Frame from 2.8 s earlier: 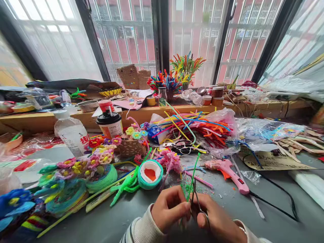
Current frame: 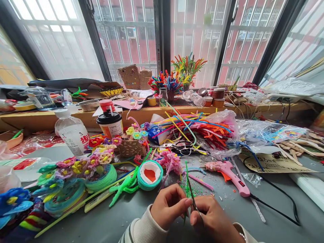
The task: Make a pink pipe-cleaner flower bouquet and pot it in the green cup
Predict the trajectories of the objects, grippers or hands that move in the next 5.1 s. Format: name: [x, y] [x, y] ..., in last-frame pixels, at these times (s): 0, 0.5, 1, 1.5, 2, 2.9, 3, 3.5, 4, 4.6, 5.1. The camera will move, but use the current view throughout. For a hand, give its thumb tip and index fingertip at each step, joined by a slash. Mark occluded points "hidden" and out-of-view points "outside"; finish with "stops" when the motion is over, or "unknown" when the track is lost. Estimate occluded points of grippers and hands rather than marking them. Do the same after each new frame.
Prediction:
green pipe cleaner: [188, 187] [188, 188] [190, 188] [189, 188] [190, 190] [192, 195] [192, 194] [191, 194] [187, 193] [183, 185] [186, 189]
metal scissors: [193, 201] [194, 203] [195, 202] [197, 197] [195, 200] [198, 204] [198, 203] [195, 203] [194, 204] [192, 204] [190, 216]
left hand: [193, 201]/[183, 205] [194, 202]/[185, 206] [195, 203]/[186, 208] [195, 202]/[185, 208] [196, 207]/[185, 211] [198, 210]/[187, 216] [198, 210]/[185, 215] [195, 211]/[185, 215] [194, 211]/[181, 214] [187, 200]/[184, 207] [190, 204]/[184, 211]
right hand: [190, 214]/[200, 227] [192, 218]/[195, 232] [196, 216]/[194, 227] [195, 207]/[199, 228] [193, 215]/[194, 231] [196, 215]/[200, 229] [194, 213]/[203, 230] [195, 218]/[192, 226] unknown

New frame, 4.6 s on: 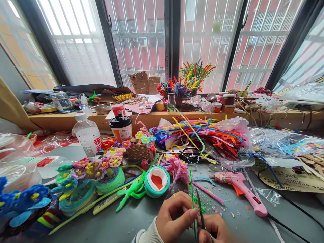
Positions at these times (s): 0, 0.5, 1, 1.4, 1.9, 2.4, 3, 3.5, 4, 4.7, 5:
metal scissors: [202, 217] [199, 231] [201, 218] [200, 222] [198, 226] [197, 225] [200, 224] [200, 224] [198, 218] [200, 216] [199, 218]
left hand: [196, 213]/[194, 220] [200, 217]/[193, 225] [195, 208]/[188, 215] [196, 207]/[187, 211] [198, 210]/[186, 214] [198, 209]/[189, 223] [202, 212]/[193, 227] [201, 212]/[191, 228] [200, 211]/[190, 226] [201, 212]/[191, 223] [199, 208]/[191, 215]
right hand: [201, 237]/outside outside [203, 232]/outside [202, 242]/outside outside outside outside [200, 242]/outside [196, 234]/outside [196, 232]/outside [198, 237]/outside

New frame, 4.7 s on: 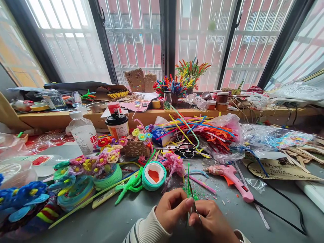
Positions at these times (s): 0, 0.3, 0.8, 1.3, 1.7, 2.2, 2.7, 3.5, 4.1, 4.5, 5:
left hand: [194, 200]/[186, 211] [192, 197]/[185, 204] [192, 196]/[187, 205] [191, 196]/[187, 204] [193, 198]/[185, 205] [191, 196]/[188, 204] [194, 199]/[186, 206] [194, 199]/[186, 206] [195, 200]/[186, 207] [196, 203]/[187, 210] [193, 200]/[185, 207]
right hand: [189, 217]/[196, 233] [191, 220]/[201, 228] [189, 219]/[196, 231] [194, 216]/[198, 226] [193, 224]/[196, 227] [191, 222]/[191, 232] [193, 218]/[191, 232] [194, 220]/[190, 232] [190, 223]/[197, 234] [193, 222]/[186, 235] [188, 222]/[188, 238]

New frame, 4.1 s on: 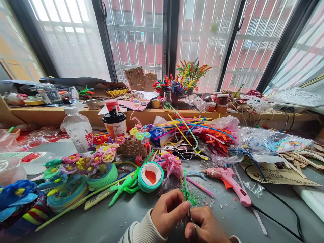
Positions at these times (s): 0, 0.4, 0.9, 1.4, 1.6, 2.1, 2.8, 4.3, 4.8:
metal scissors: [189, 213] [191, 214] [189, 211] [190, 212] [190, 212] [191, 208] stops
right hand: [187, 228]/[193, 239] [191, 227]/[182, 240] [185, 226]/[184, 242] [190, 227]/[181, 240] [188, 227]/[182, 239] [190, 222]/[185, 240] [187, 219]/[189, 237] [192, 220]/[195, 235] [192, 223]/[196, 240]

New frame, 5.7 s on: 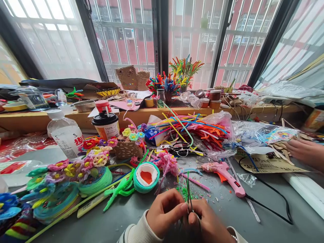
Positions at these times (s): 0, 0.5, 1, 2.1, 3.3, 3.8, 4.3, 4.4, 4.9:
green pipe cleaner: [187, 193] [186, 194] [187, 193] [187, 197] [189, 194] [186, 192] [194, 197] [194, 197] [188, 194]
metal scissors: [190, 202] [191, 201] [191, 197] [191, 199] [193, 196] [191, 196] [193, 194] [194, 192] [191, 197]
left hand: [191, 206]/[183, 211] [189, 204]/[181, 210] [191, 208]/[180, 210] [194, 212]/[181, 213] [191, 204]/[185, 212] [188, 201]/[182, 210] [195, 213]/[187, 218] [194, 211]/[186, 217] [189, 206]/[182, 212]
right hand: [189, 217]/[190, 233] [187, 209]/[196, 232] [191, 210]/[188, 226] [191, 211]/[192, 226] [194, 207]/[193, 228] [187, 205]/[195, 231] [191, 205]/[195, 227] [191, 202]/[197, 228] [192, 213]/[186, 228]

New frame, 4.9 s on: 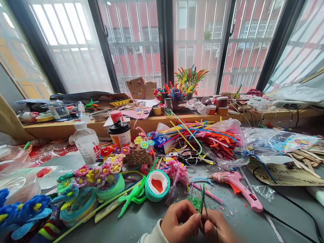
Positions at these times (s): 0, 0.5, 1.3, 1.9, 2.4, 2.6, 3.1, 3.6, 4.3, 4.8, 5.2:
green pipe cleaner: [201, 204] [205, 206] [181, 201] [187, 199] [192, 202] [194, 203] [196, 200] [198, 202] [199, 198] stops
metal scissors: [205, 208] [208, 203] [210, 201] [206, 207] [202, 220] [201, 222] [202, 215] [203, 217] [204, 213] stops
left hand: [203, 217]/[195, 224] [204, 219]/[198, 227] [164, 203]/[189, 198] [191, 202]/[185, 196] [197, 208]/[185, 194] [197, 211]/[185, 199] [200, 213]/[193, 214] [202, 216]/[197, 218] [200, 213]/[196, 218] [202, 213]/[196, 218] [202, 214]/[198, 216]
right hand: [206, 224]/[200, 241] [206, 215]/[209, 241] [204, 208]/[204, 238] [204, 220]/outside [207, 239]/outside outside [203, 233]/outside [206, 235]/outside [210, 231]/outside [200, 228]/outside [203, 225]/outside

